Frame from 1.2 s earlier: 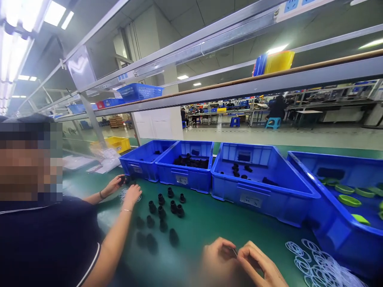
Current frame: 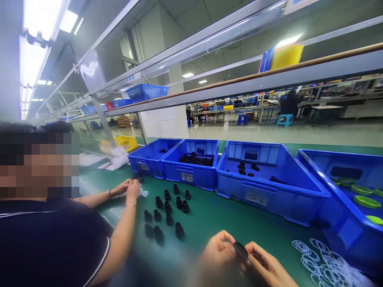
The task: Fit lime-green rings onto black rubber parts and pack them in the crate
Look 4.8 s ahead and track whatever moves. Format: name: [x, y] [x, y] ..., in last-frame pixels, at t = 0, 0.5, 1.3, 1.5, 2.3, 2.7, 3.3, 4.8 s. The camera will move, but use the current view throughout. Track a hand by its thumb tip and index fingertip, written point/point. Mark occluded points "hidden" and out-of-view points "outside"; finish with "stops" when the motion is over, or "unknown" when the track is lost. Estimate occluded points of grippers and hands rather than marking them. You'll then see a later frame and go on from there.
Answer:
blue bin of green rings: [353, 207] [353, 207] [353, 207] outside outside outside stops
black rubber part: [241, 251] [189, 197] hidden hidden hidden hidden hidden hidden
left hand: [233, 244]/[230, 243] [200, 207]/[203, 201] outside outside outside outside outside outside
right hand: [244, 249]/[247, 262] [246, 250]/[251, 261] outside outside unknown

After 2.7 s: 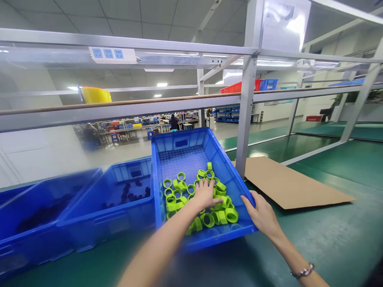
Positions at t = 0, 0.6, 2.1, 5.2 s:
blue bin of green rings: [196, 188] [196, 188] [195, 188] [126, 186]
handful of lime-green rings: [214, 199] [219, 198] [216, 201] outside
left hand: [226, 200]/[214, 181] [234, 196]/[222, 183] [219, 206]/[217, 194] outside
right hand: [244, 197]/[246, 198] [242, 196]/[243, 195] [239, 191]/[240, 193] outside

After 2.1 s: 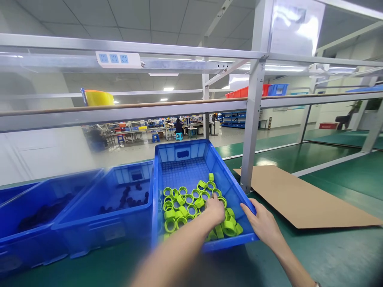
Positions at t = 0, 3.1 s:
blue bin of green rings: [196, 195] [122, 191]
handful of lime-green rings: [218, 210] outside
left hand: [220, 217]/[219, 204] outside
right hand: [243, 203]/[244, 205] outside

